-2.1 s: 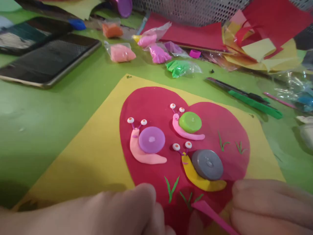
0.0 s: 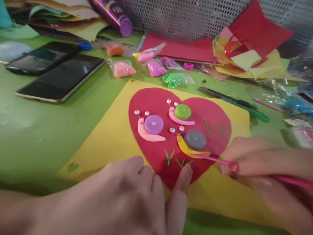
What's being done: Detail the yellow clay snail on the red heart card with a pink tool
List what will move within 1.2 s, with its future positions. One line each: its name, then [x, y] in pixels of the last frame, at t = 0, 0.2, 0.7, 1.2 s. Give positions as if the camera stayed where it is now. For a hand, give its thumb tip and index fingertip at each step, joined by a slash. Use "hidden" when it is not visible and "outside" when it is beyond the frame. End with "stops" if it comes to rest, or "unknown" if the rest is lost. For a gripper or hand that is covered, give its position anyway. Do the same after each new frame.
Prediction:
pink sculpting tool: [259, 173] [247, 138] [242, 142] [243, 144]
yellow card with red heart and clay snails: [174, 139] [175, 137] [176, 133] [178, 129]
right hand: [231, 183]/[223, 180] [225, 139]/[216, 145] [230, 142]/[216, 150] [220, 144]/[213, 152]

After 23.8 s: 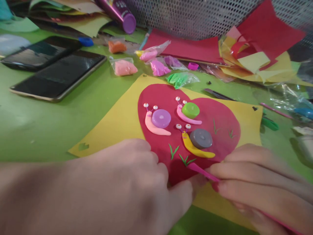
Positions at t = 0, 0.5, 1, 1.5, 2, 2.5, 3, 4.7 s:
pink sculpting tool: [245, 201] [245, 199] [246, 194] hidden [247, 189] [248, 186] [248, 186] hidden
right hand: [207, 209]/[201, 193] [245, 198]/[217, 185] [249, 180]/[217, 184] unknown

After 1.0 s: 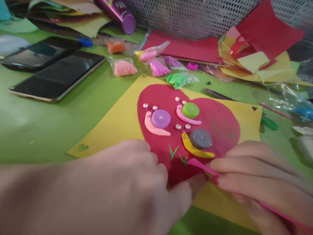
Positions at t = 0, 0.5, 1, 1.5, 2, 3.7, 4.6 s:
pink sculpting tool: [246, 195] hidden [247, 190] [248, 187] [247, 186] hidden [248, 187]
left hand: [162, 198]/[183, 185] [166, 197]/[190, 186] [171, 193]/[202, 178] [169, 196]/[200, 183] [168, 195]/[201, 177] [168, 196]/[202, 179] [169, 196]/[204, 179]

